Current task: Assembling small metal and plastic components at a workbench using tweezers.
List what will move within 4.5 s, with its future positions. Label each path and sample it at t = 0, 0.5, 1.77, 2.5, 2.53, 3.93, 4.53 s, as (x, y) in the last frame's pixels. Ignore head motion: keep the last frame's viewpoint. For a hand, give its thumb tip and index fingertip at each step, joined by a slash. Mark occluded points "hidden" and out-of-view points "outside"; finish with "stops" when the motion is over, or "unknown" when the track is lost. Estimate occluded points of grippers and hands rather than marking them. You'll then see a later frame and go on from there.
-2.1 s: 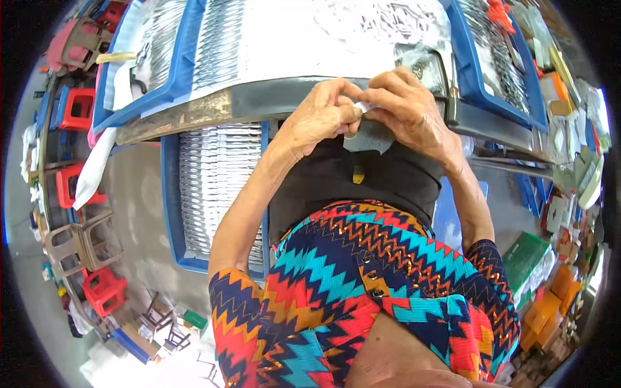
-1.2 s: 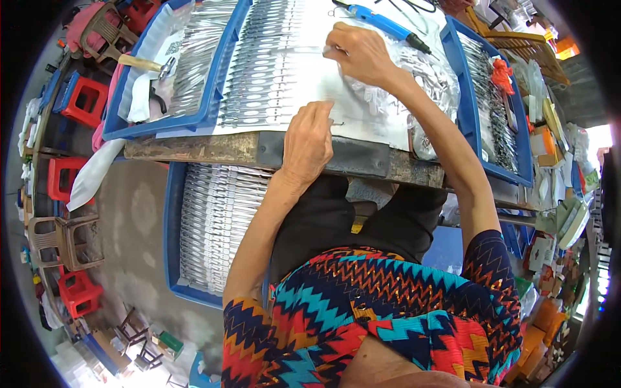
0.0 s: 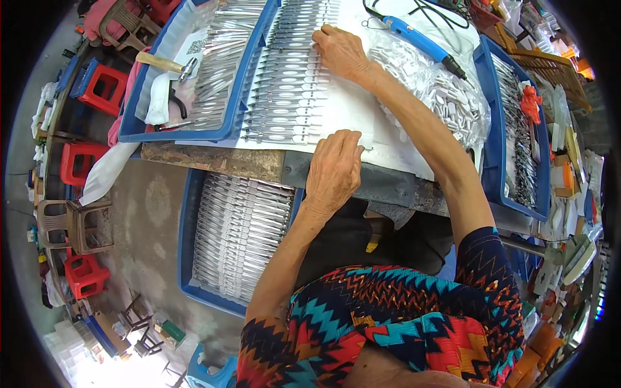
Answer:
silver compass leg with lead holder: hidden hidden hidden hidden hidden (428, 200) (411, 208)
left hand: (358, 149)/(359, 135) (332, 137)/(336, 124) (203, 92)/(198, 88) (183, 97)/(182, 94) (181, 96)/(180, 92) (409, 177)/(407, 174) (412, 182)/(407, 182)
right hand: (319, 47)/(320, 42) (344, 46)/(340, 43) (464, 213)/(468, 205) (500, 103)/(502, 96) (500, 103)/(501, 96) (430, 190)/(426, 172) (412, 200)/(411, 170)

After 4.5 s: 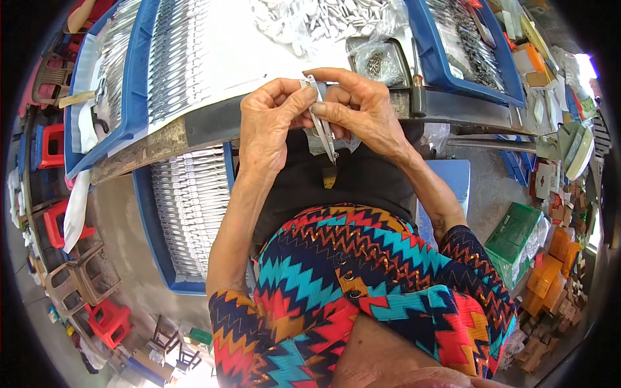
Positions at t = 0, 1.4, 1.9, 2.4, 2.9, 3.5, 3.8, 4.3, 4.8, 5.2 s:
silver compass leg with needle tip: (318, 124) (321, 140) (328, 73) (311, 86) (294, 99) (308, 91) (309, 94) (314, 98) (307, 126) (311, 182)
silver compass leg with lead holder: (324, 118) (326, 140) (333, 72) hidden hidden (313, 91) (313, 95) (317, 99) hidden hidden
white plastic compass head: hidden hidden hidden hidden hidden (342, 50) (335, 79) (338, 86) (328, 121) (328, 178)
left hand: (312, 88)/(311, 92) (336, 108)/(329, 110) (329, 79)/(325, 77) (329, 98)/(325, 91) (345, 125)/(347, 116) (310, 96)/(307, 89) (311, 100)/(304, 97) (313, 103)/(313, 107) (311, 129)/(312, 131) (318, 187)/(316, 178)
right hand: (318, 108)/(310, 77) (338, 100)/(327, 95) (343, 70)/(335, 67) (331, 34)/(315, 30) (326, 33)/(316, 24) (343, 58)/(337, 44) (338, 84)/(333, 68) (342, 91)/(339, 75) (332, 124)/(329, 107) (337, 185)/(332, 170)

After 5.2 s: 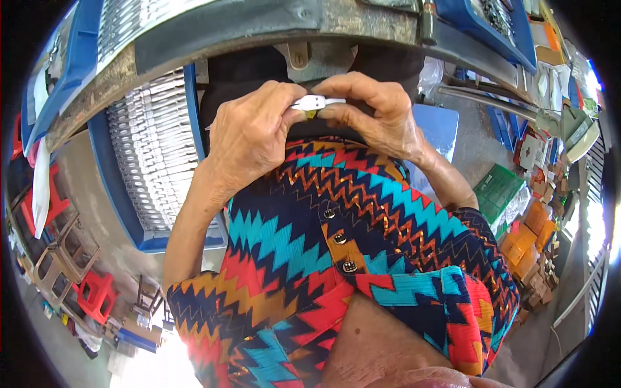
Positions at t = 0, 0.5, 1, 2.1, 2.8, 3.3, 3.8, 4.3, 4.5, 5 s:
silver compass leg with needle tip: (291, 106) (235, 169) (242, 173) (249, 169) (251, 163) (248, 155) (245, 128) (247, 88) (243, 82) (301, 32)
white plastic compass head: (314, 102) (324, 164) (328, 164) (333, 162) (339, 158) (335, 152) (336, 125) (344, 70) (342, 55) (329, 21)
left hand: (300, 113)/(298, 100) (310, 171)/(311, 160) (313, 172)/(314, 165) (317, 170)/(318, 163) (325, 164)/(322, 161) (321, 155)/(318, 153) (318, 129)/(317, 123) (325, 79)/(328, 69) (326, 66)/(323, 55) (320, 38)/(313, 32)
right hand: (326, 110)/(320, 92) (329, 175)/(327, 159) (331, 174)/(333, 163) (338, 169)/(333, 156) (342, 165)/(339, 152) (337, 158)/(334, 147) (339, 132)/(336, 116) outside outside outside

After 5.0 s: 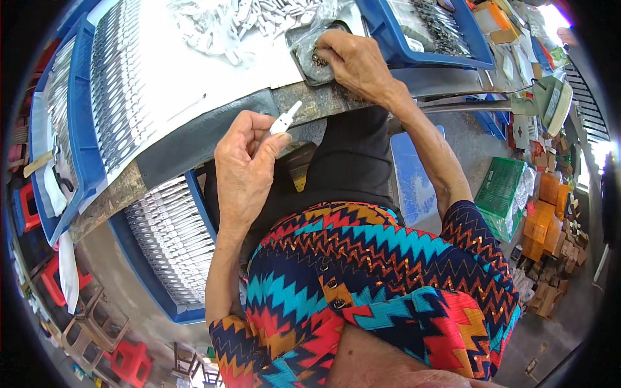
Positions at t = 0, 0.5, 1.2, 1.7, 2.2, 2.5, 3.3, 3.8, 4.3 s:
silver compass leg with needle tip: (266, 137) (272, 118) (272, 109) (277, 105) (287, 108) (298, 114) (276, 119) (276, 114) (280, 112)
white plastic compass head: (285, 118) (280, 96) (278, 92) (285, 90) (295, 90) (306, 98) (285, 101) stops
left hand: (282, 137)/(275, 133) (274, 110)/(279, 106) (275, 102)/(274, 98) (279, 102)/(277, 100) (289, 104)/(288, 102) (301, 112)/(300, 111) (280, 115)/(279, 115) (281, 108)/(278, 107) (286, 108)/(283, 105)
right hand: (322, 52)/(328, 49) (317, 64)/(314, 62) (291, 87)/(290, 80) (295, 86)/(297, 79) (300, 90)/(301, 72) (311, 98)/(310, 77) (318, 54)/(320, 52) (327, 49)/(328, 53) (300, 90)/(302, 84)

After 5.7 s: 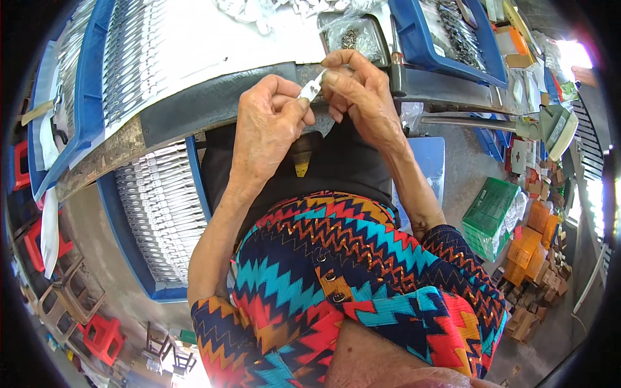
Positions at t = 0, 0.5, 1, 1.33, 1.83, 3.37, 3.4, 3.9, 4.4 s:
silver compass leg with needle tip: (301, 100) (297, 111) (294, 114) (291, 124) (291, 125) (156, 42) (151, 43) (120, 26) (117, 28)
silver compass leg with lead holder: hidden hidden hidden (295, 127) (295, 127) (161, 44) (156, 44) (121, 28) (118, 30)
white plastic compass head: (312, 88) (307, 97) (307, 96) (305, 100) (304, 104) (203, 20) (197, 23) hidden hidden
left hand: (304, 101)/(302, 103) (302, 104)/(301, 105) (302, 106)/(302, 108) (299, 101)/(298, 109) (300, 100)/(300, 111) (194, 44)/(198, 15) (189, 45)/(190, 15) (218, 80)/(212, 50) (227, 85)/(214, 51)
right hand: (328, 77)/(322, 69) (306, 89)/(304, 92) (309, 85)/(302, 90) (310, 83)/(300, 91) (308, 85)/(302, 94) (235, 43)/(218, 36) (225, 35)/(212, 28) (161, 2)/outside (155, 9)/(152, 2)

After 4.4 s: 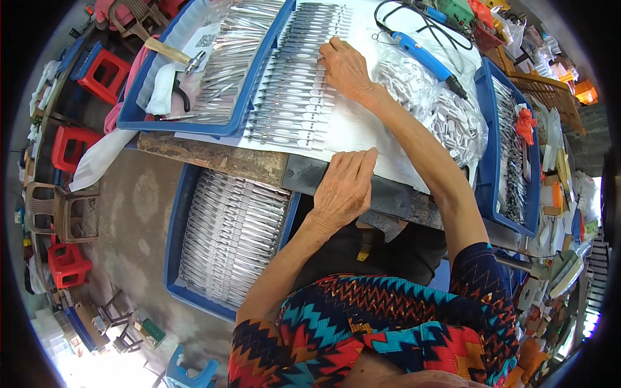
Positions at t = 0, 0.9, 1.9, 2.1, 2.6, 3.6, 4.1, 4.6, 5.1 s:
silver compass leg with needle tip: hidden hidden hidden hidden (162, 115) (363, 218) (389, 224) (387, 231) (385, 232)
silver compass leg with lead holder: hidden hidden hidden hidden hidden (522, 141) (398, 206) (393, 227) (389, 231)
left hand: (363, 178)/(372, 150) (303, 129)/(306, 113) (197, 88)/(195, 84) (188, 83)/(187, 79) (191, 99)/(182, 91) (363, 200)/(360, 192) (398, 205)/(393, 203) (395, 209)/(390, 210) (393, 209)/(387, 212)
right hand: (324, 64)/(325, 56) (356, 78)/(354, 72) (423, 226)/(424, 220) (486, 188)/(485, 183) (489, 131)/(492, 134) (515, 152)/(520, 142) (392, 229)/(399, 184) (390, 234)/(396, 193) (387, 237)/(390, 199)

